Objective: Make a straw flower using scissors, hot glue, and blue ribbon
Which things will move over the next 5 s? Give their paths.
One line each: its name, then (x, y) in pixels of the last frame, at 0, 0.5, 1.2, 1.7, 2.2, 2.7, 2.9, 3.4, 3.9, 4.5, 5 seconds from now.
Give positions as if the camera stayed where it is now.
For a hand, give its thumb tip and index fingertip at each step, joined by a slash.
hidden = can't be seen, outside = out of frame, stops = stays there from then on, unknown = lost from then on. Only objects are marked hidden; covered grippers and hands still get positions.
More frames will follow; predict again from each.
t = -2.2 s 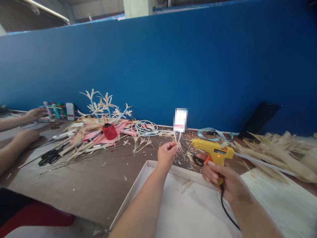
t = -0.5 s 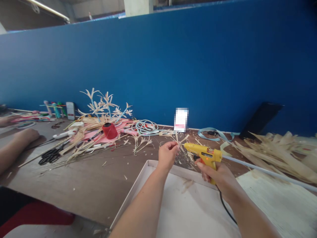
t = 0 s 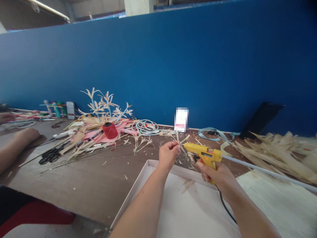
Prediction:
yellow hot glue gun: (207, 156) (206, 156) (207, 156) (207, 156) (207, 156) (207, 156) (207, 156) (209, 156) (206, 156) (221, 153) (289, 197)
right hand: (198, 162)/(200, 168) (198, 162)/(203, 172) (197, 161)/(206, 174) (197, 160)/(202, 173) (197, 161)/(202, 173) (197, 161)/(203, 174) (196, 161)/(204, 175) (197, 159)/(205, 175) (196, 160)/(204, 174) (208, 158)/(209, 161) (271, 193)/(277, 200)

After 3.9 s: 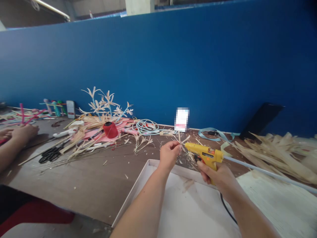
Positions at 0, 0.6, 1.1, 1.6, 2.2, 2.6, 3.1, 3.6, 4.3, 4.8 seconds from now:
yellow hot glue gun: (208, 156) (223, 153) (289, 197) (286, 199) stops
right hand: (197, 160)/(205, 174) (210, 158)/(210, 161) (271, 193)/(277, 200) (288, 185)/(295, 193) (186, 144)/(186, 144) (190, 144)/(187, 145) (189, 145)/(188, 147) stops

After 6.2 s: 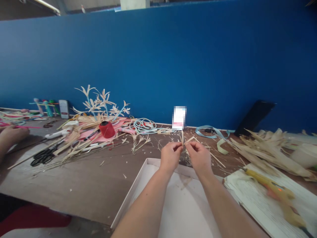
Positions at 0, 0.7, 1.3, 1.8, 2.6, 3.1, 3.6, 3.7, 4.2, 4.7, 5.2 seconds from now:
right hand: (186, 143)/(186, 145) (186, 143)/(184, 146) (186, 143)/(184, 146) (188, 142)/(186, 143) (187, 144)/(185, 148) (190, 142)/(188, 145) (189, 144)/(188, 147) (188, 144)/(187, 148) (188, 146)/(187, 150) (188, 147)/(186, 152) (187, 146)/(185, 149)

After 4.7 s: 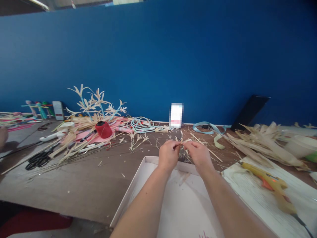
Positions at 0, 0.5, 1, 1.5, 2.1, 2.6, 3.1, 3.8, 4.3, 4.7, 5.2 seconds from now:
left hand: (178, 146)/(183, 144) (179, 145)/(182, 143) (179, 141)/(179, 139) (182, 142)/(182, 139) (181, 142)/(182, 140) (181, 141)/(179, 138) (177, 139)/(177, 137) (177, 142)/(177, 141) (178, 144)/(181, 143) (179, 145)/(183, 144) (181, 145)/(183, 144)
right hand: (185, 143)/(183, 148) (184, 142)/(182, 146) (183, 142)/(182, 140) (185, 144)/(182, 139) (182, 144)/(180, 141) (180, 144)/(178, 142) (181, 144)/(178, 143) (180, 146)/(176, 145) (186, 140)/(184, 141) (187, 140)/(185, 142) (188, 140)/(188, 144)

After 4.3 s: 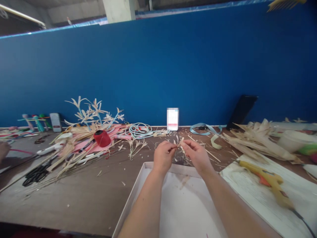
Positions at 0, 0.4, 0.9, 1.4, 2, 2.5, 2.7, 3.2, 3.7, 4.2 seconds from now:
small straw flower: (178, 144) (180, 145) (180, 145) (179, 144) (173, 142) stops
small straw petal strip: (183, 182) (183, 182) (183, 182) (183, 182) (183, 182) (182, 180) (179, 172) (178, 145) (184, 148) (178, 145)
right hand: (183, 143)/(181, 144) (183, 143)/(182, 145) (185, 143)/(185, 147) (185, 143)/(184, 145) (182, 163)/(181, 166) (189, 174)/(183, 178) (184, 170)/(181, 173) (183, 149)/(182, 146) (185, 144)/(185, 143) (185, 143)/(183, 142)

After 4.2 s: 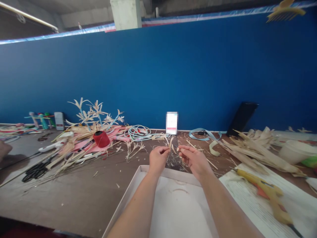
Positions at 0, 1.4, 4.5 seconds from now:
yellow hot glue gun: (266, 190) (266, 190) (247, 165)
small straw flower: (170, 145) (176, 149) (168, 144)
small straw petal strip: (174, 150) (181, 147) (170, 142)
left hand: (169, 150)/(171, 149) (176, 153)/(175, 151) (168, 148)/(168, 147)
right hand: (181, 148)/(180, 147) (181, 148)/(180, 148) (238, 178)/(233, 171)

